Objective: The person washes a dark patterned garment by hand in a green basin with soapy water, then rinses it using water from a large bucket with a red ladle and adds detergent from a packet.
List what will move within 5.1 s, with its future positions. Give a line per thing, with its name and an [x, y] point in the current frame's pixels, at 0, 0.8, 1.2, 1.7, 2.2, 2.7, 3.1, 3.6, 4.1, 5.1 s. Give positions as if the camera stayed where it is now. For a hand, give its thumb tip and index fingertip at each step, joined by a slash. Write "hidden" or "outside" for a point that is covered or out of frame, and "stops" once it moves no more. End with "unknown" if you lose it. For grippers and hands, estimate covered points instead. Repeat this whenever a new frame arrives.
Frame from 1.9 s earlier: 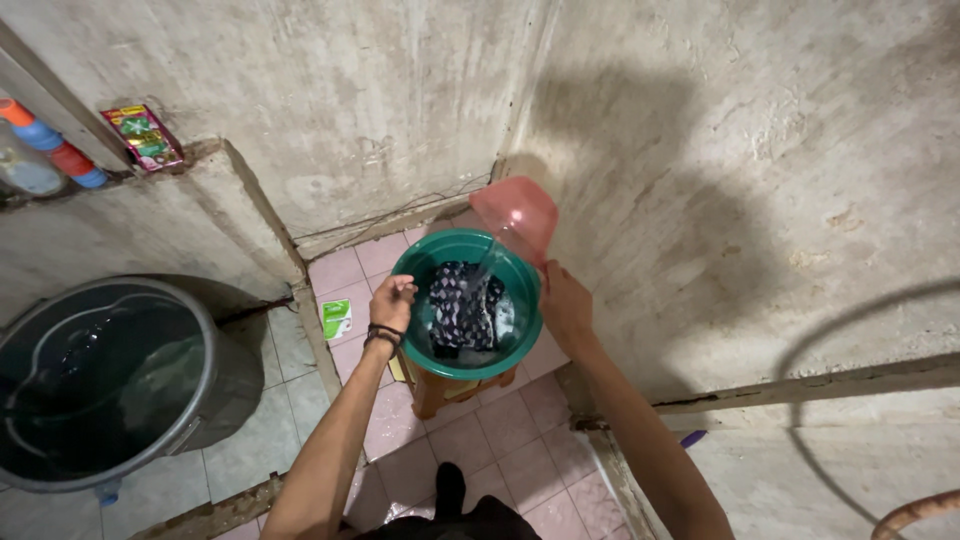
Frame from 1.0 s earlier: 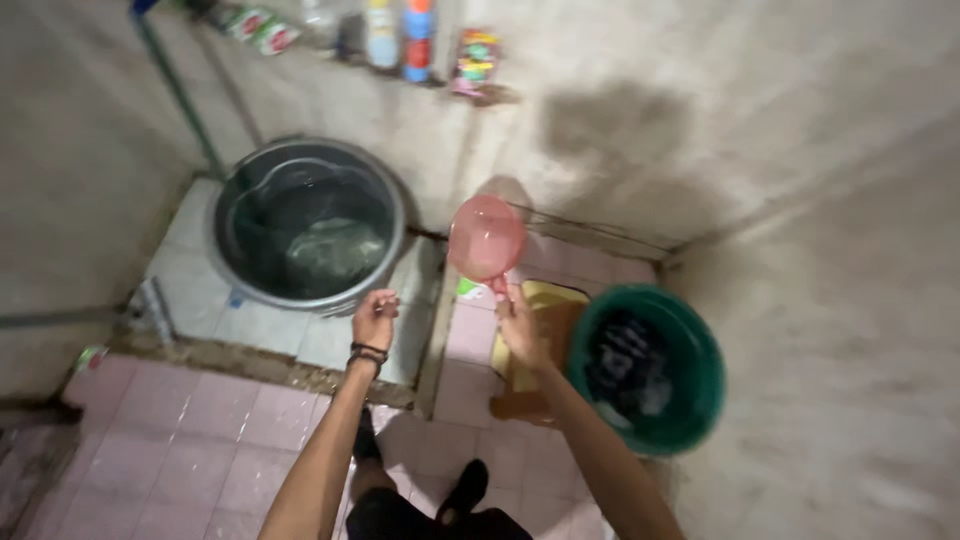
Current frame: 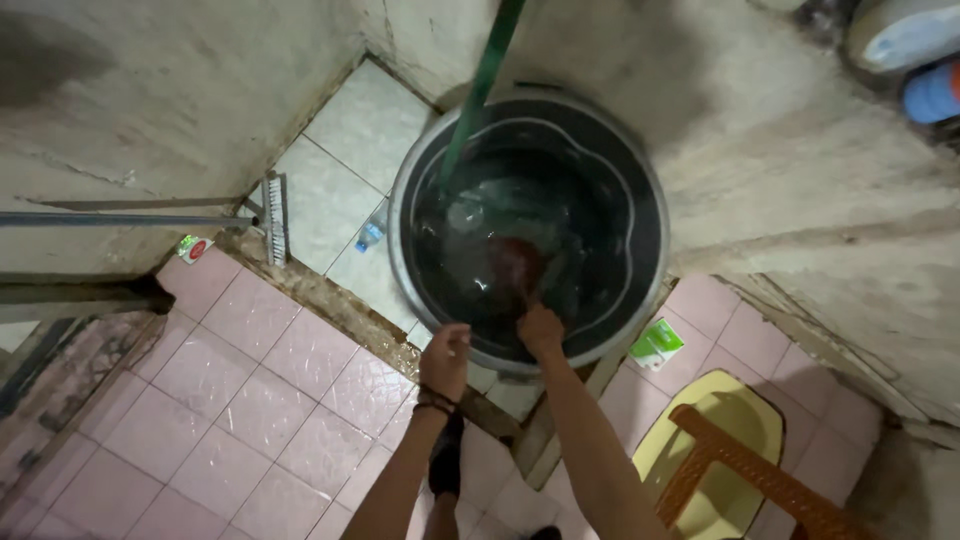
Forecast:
red plastic ladle: [516, 268] [562, 230] [774, 360] outside outside outside outside outside outside outside
left hand: [467, 333]/[466, 327] [490, 352]/[493, 345] [610, 399]/[612, 388] outside outside outside outside outside outside outside
right hand: [523, 313]/[532, 303] [576, 293]/[571, 314] [777, 457]/[759, 476] outside outside outside outside outside outside outside

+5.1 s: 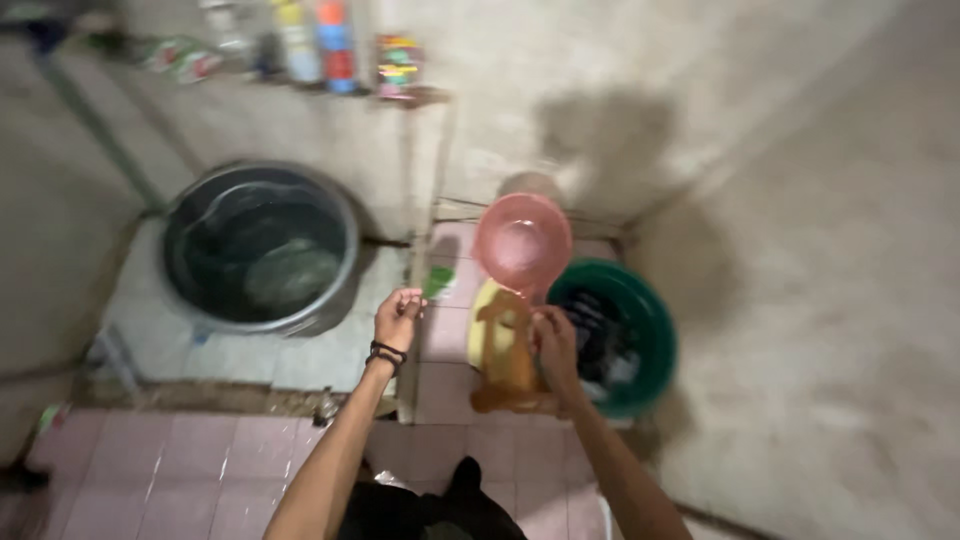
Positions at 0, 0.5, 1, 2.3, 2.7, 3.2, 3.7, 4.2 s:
red plastic ladle: [522, 245] [310, 274] [292, 273] [390, 195] [601, 269] [676, 337] [718, 338] [737, 326]
left hand: [417, 299]/[420, 293] [273, 365]/[275, 363] [276, 375]/[273, 366] [345, 310]/[350, 304] [494, 324]/[497, 319] [563, 348]/[565, 345] [558, 356]/[559, 353] [556, 355]/[559, 352]
right hand: [538, 315]/[531, 318] [334, 315]/[336, 306] [310, 306]/[315, 288] [421, 245]/[422, 264] [612, 325]/[611, 343] [673, 392]/[674, 406] [707, 399]/[708, 410] [719, 390]/[722, 401]

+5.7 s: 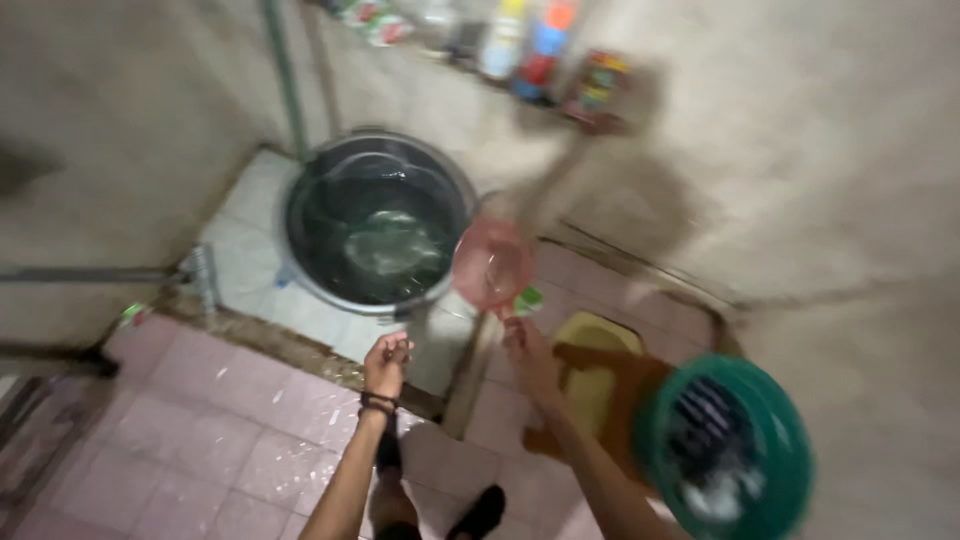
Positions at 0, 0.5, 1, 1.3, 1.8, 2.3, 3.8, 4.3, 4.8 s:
red plastic ladle: [494, 266] [405, 245] [376, 240] [413, 192] [680, 295] [835, 489] [825, 438] [544, 296] [383, 271]
left hand: [403, 341]/[405, 333] [336, 383]/[343, 381] [356, 352]/[360, 349] [375, 364]/[380, 360] [521, 374]/[523, 368] [648, 426]/[649, 421] [629, 405]/[633, 401] [480, 339]/[489, 340] [335, 342]/[351, 343]
right hand: [512, 332]/[508, 324] [414, 290]/[420, 275] [400, 269]/[399, 277] [438, 243]/[430, 256] [678, 366]/[662, 367] [785, 534]/[789, 531] [767, 508]/[782, 501] [552, 362]/[544, 357] [397, 287]/[395, 294]

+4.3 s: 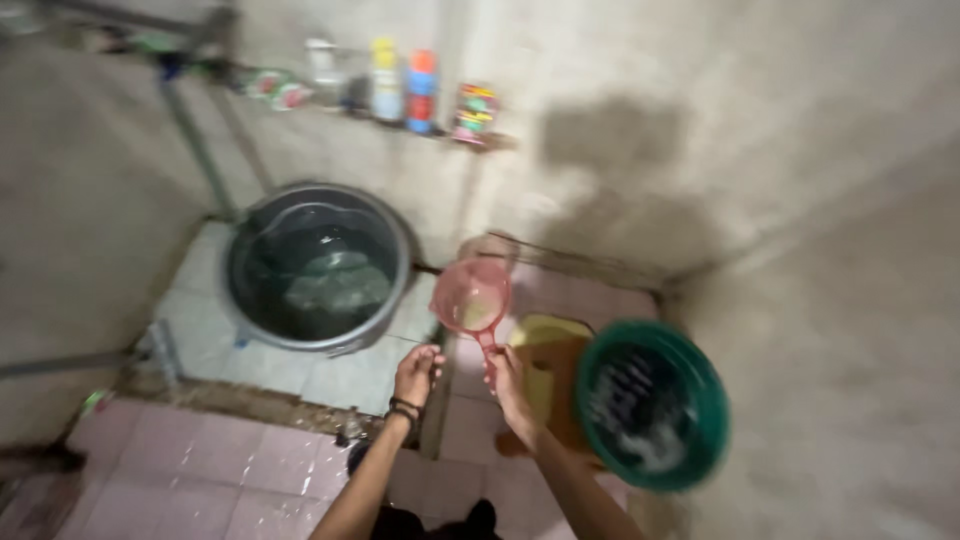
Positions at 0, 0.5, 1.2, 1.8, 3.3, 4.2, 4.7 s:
red plastic ladle: [473, 297] [339, 311] [307, 258] stops
pink detergent packet: [474, 114] [474, 114] [474, 114] [480, 109] [553, 351] [712, 508] [816, 527]
left hand: [428, 350]/[438, 350] [294, 380]/[311, 379] [345, 343]/[354, 352] [411, 273]/[414, 272] [536, 343]/[534, 343] [674, 470]/[654, 472] [737, 495]/[732, 490]
right hand: [493, 356]/[487, 354] [347, 319]/[348, 327] [425, 275]/[428, 276] [483, 127]/[505, 123] [538, 351]/[537, 348] [689, 485]/[683, 470] [768, 515]/[771, 497]

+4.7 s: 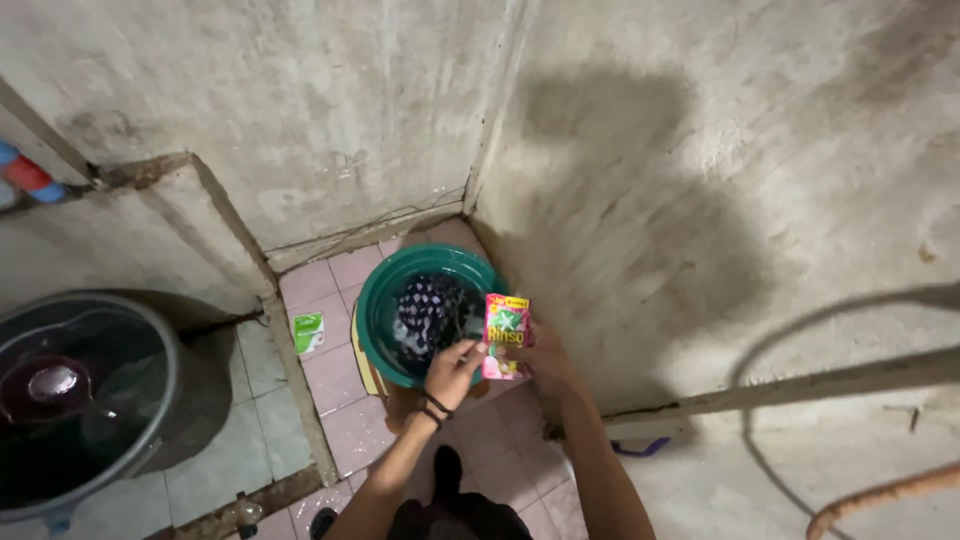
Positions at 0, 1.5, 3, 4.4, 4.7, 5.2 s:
pink detergent packet: [506, 336] [473, 350] [469, 278] [440, 239] [435, 259] [482, 270]
left hand: [483, 347]/[484, 346] [460, 354]/[461, 351] [375, 319]/[379, 312] [363, 311]/[368, 304] [361, 312]/[367, 304] [369, 313]/[374, 304]
right hand: [496, 348]/[497, 333] [460, 349]/[461, 346] [467, 277]/[486, 287] [444, 246]/[448, 241] [444, 264]/[447, 264] [485, 273]/[495, 277]

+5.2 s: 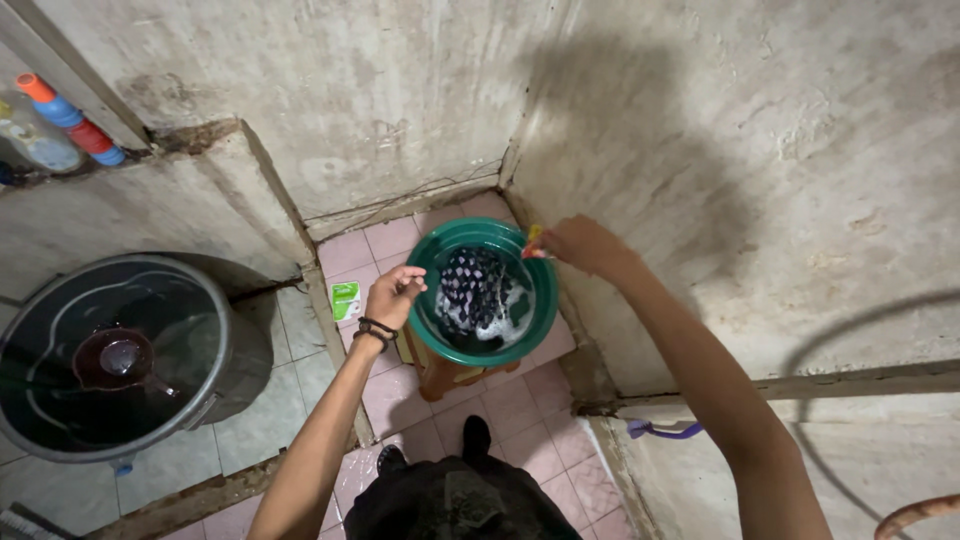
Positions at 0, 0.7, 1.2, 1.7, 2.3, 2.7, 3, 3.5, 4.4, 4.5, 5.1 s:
pink detergent packet: [535, 243] [509, 188] [483, 240] [538, 224] [502, 232] [536, 214] [519, 215] [539, 219] [356, 217] [313, 221] [192, 139]
left hand: [417, 282]/[423, 274] [402, 290]/[406, 282] [405, 290]/[410, 282] [417, 290]/[420, 284] [405, 294]/[409, 286] [410, 292]/[414, 285] [408, 291]/[412, 285] [400, 293]/[404, 284] [300, 297]/[302, 286] [273, 296]/[276, 287] [189, 260]/[195, 255]
right hand: [539, 246]/[546, 250] [511, 194]/[522, 195] [484, 238]/[513, 244] [541, 228]/[552, 228] [508, 230]/[528, 231] [536, 209]/[548, 218] [524, 220]/[540, 230] [543, 204]/[533, 213] [358, 200]/[355, 198] [307, 199]/[308, 200] [204, 128]/[201, 125]

